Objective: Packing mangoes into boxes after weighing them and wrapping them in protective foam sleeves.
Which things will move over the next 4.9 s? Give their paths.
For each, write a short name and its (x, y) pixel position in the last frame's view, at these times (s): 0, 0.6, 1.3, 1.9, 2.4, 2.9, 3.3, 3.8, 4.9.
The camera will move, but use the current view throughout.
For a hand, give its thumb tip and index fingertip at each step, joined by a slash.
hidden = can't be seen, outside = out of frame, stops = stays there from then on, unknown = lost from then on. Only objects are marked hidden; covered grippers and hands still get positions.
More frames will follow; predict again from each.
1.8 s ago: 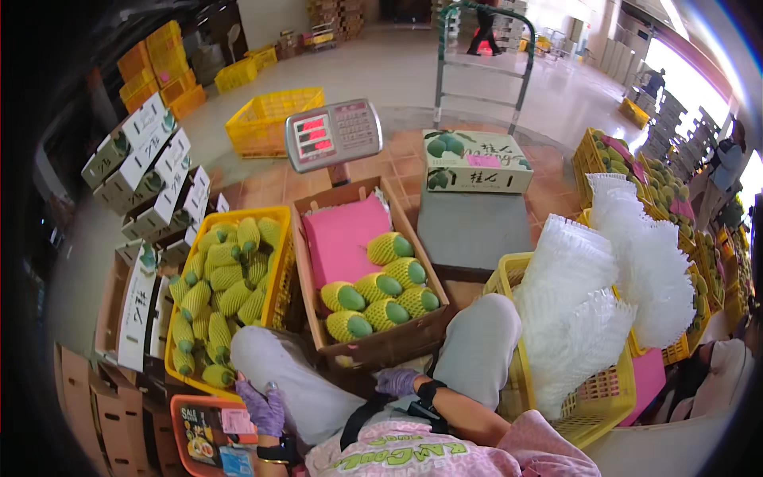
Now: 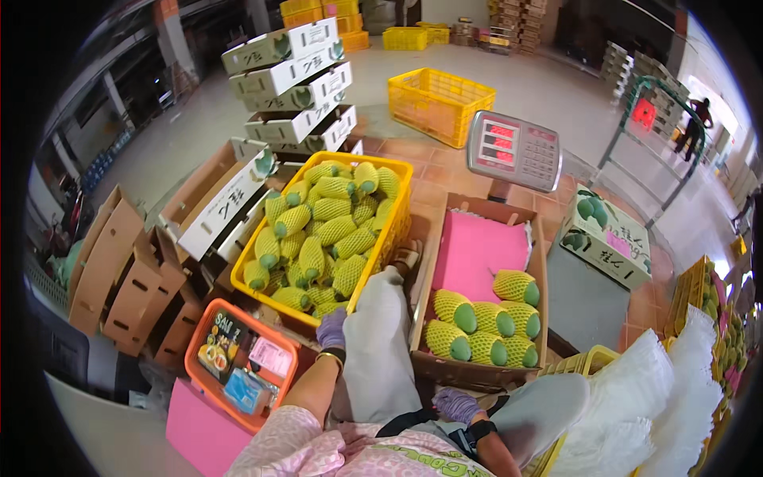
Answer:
left hand: (353, 318)/(344, 314) (340, 318)/(338, 314) (318, 328)/(310, 321) (344, 355)/(326, 344) (341, 419)/(336, 411) (351, 398)/(351, 395) (351, 412)/(345, 409) (396, 345)/(390, 334) (442, 279)/(443, 257)
right hand: (436, 406)/(433, 402) (436, 401)/(441, 400) (429, 403)/(433, 400) (430, 409)/(434, 407) (487, 442)/(512, 429) (490, 451)/(499, 451) (481, 462)/(489, 460) (489, 453)/(499, 454) (509, 295)/(511, 271)

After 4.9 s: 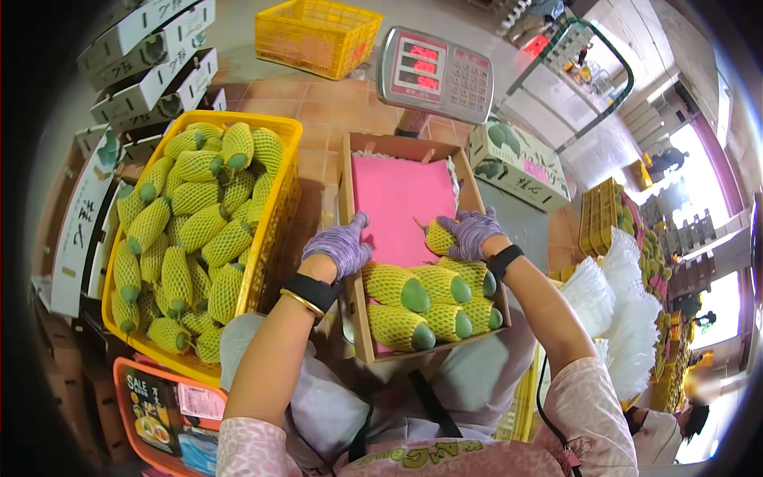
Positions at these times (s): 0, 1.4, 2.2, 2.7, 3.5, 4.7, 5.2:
mango in yellow foam sleeve: hidden (218, 153) (304, 122) (449, 226) (444, 203) (450, 205) (450, 205)
mango in yellow foam sleeve: hidden hidden hidden hidden hidden (233, 282) (280, 255)
left hand: (367, 251)/(358, 220) (248, 176)/(225, 142) (263, 120)/(275, 120) (414, 191)/(421, 205) (340, 162)/(343, 165) (239, 297)/(225, 271) (284, 302)/(265, 221)
right hand: (448, 249)/(442, 219) (540, 226)/(530, 214) (516, 231)/(524, 218) (462, 252)/(454, 212) (443, 216)/(439, 189) (531, 289)/(539, 267) (465, 303)/(449, 283)

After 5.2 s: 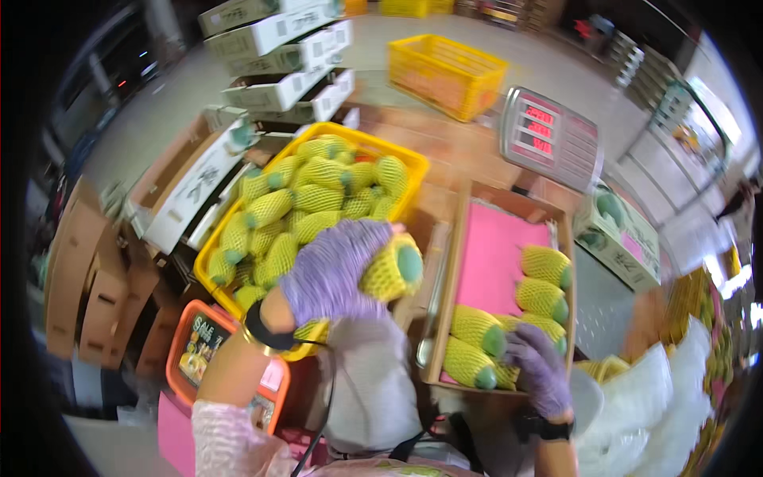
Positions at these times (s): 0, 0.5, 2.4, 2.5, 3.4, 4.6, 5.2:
mango in yellow foam sleeve: (391, 267) (494, 355) (519, 300) stops
mango in yellow foam sleeve: hidden hidden (459, 405) (465, 400) (480, 293) stops
mango in yellow foam sleeve: (222, 265) (222, 265) (222, 265) (222, 265) (220, 264) (525, 255) (511, 266)
left hand: (381, 305)/(386, 237) (509, 354)/(501, 272) (411, 407)/(459, 402) (422, 405)/(471, 403) (253, 250)/(224, 232) (416, 200)/(419, 183) (247, 217)/(225, 199)
right hand: (530, 353)/(523, 333) (533, 377)/(507, 332) (454, 410)/(434, 341) (454, 412)/(440, 343) (472, 297)/(476, 267) (525, 284)/(529, 234) (523, 288)/(516, 251)

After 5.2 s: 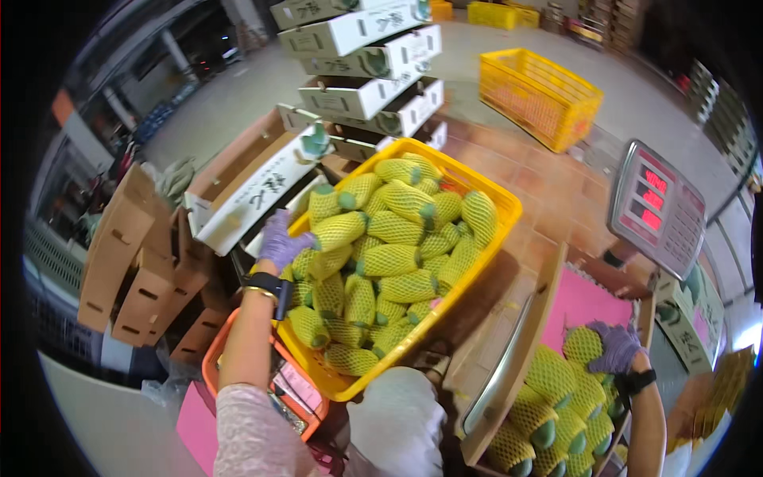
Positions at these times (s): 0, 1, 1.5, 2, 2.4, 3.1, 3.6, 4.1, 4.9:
mango in yellow foam sleeve: (584, 346) (598, 354) stops
mango in yellow foam sleeve: hidden (492, 473) (580, 323) (561, 333) (561, 333) (560, 333) (568, 340) stops
mango in yellow foam sleeve: hidden hidden hidden (274, 309) (303, 280) (331, 286) (554, 428) (572, 388) (630, 306)
left hand: (311, 238)/(288, 213) outside (491, 279)/(491, 266) (455, 239)/(458, 224) (321, 276)/(302, 251) (324, 288)/(337, 267) (538, 391)/(557, 372) (545, 346)/(565, 346) (543, 289)/(538, 283)
right hand: (589, 371)/(594, 326) outside/(466, 417) (571, 339)/(585, 304) (556, 349)/(565, 308) (557, 350)/(568, 307) (555, 348)/(569, 306) (508, 437)/(584, 390) (549, 409)/(579, 375) (621, 337)/(630, 291)

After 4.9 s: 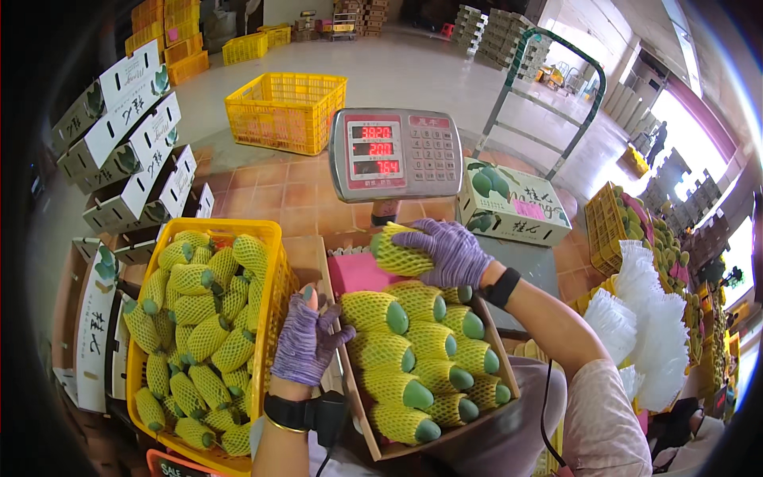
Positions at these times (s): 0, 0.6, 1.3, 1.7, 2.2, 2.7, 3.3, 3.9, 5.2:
brown cardboard box with pink lining: (417, 343) (417, 343) (417, 343) (416, 332) (419, 335) (416, 323) (418, 333) (408, 331) (408, 331)
mango in yellow foam sleeve: (403, 250) (422, 256) stops
mango in yellow foam sleeve: hidden hidden (177, 404) (177, 404) (177, 404) (177, 404) (177, 404) (177, 404) (173, 355)
left hand: (302, 292)/(312, 286) (309, 291)/(316, 281) (322, 300)/(311, 290) (369, 367)/(335, 337) (361, 356)/(334, 333) (361, 351)/(342, 334) (360, 347)/(344, 333) (330, 294)/(323, 293) (174, 365)/(171, 336)
right hand: (423, 277)/(399, 238) (424, 270)/(416, 239) (482, 297)/(488, 267) (503, 362)/(498, 358) (502, 362)/(501, 357) (505, 364)/(507, 358) (515, 346)/(513, 344) (563, 315)/(557, 318) (470, 332)/(474, 282)

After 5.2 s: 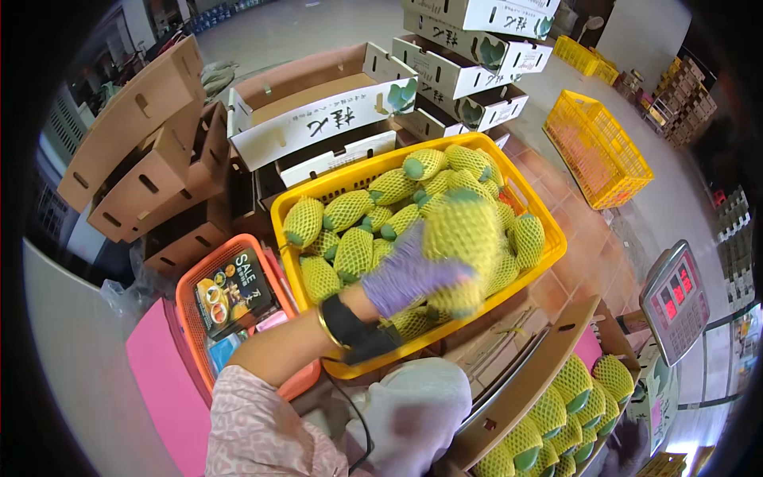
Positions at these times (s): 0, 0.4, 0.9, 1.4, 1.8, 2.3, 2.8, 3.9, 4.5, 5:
mango in yellow foam sleeve: (460, 253) (575, 454) outside outside (573, 464) (560, 459) (560, 459) (574, 422) (594, 356) (591, 357)
mango in yellow foam sleeve: (321, 280) (321, 280) (350, 243) (416, 248) (573, 441) (560, 455) stops
left hand: (468, 269)/(470, 235) (455, 281)/(443, 256) (358, 243)/(330, 219) (372, 235)/(409, 234) (560, 444)/(565, 407) (546, 283)/(542, 292) (549, 322)/(548, 318) (585, 429)/(603, 404) (594, 321)/(588, 304) (586, 333)/(586, 320)
right hand: (610, 457)/(634, 430) (588, 471)/(585, 446) outside outside (574, 471)/(592, 461) outside outside (578, 464)/(620, 426) (595, 374)/(607, 341) (591, 371)/(612, 343)

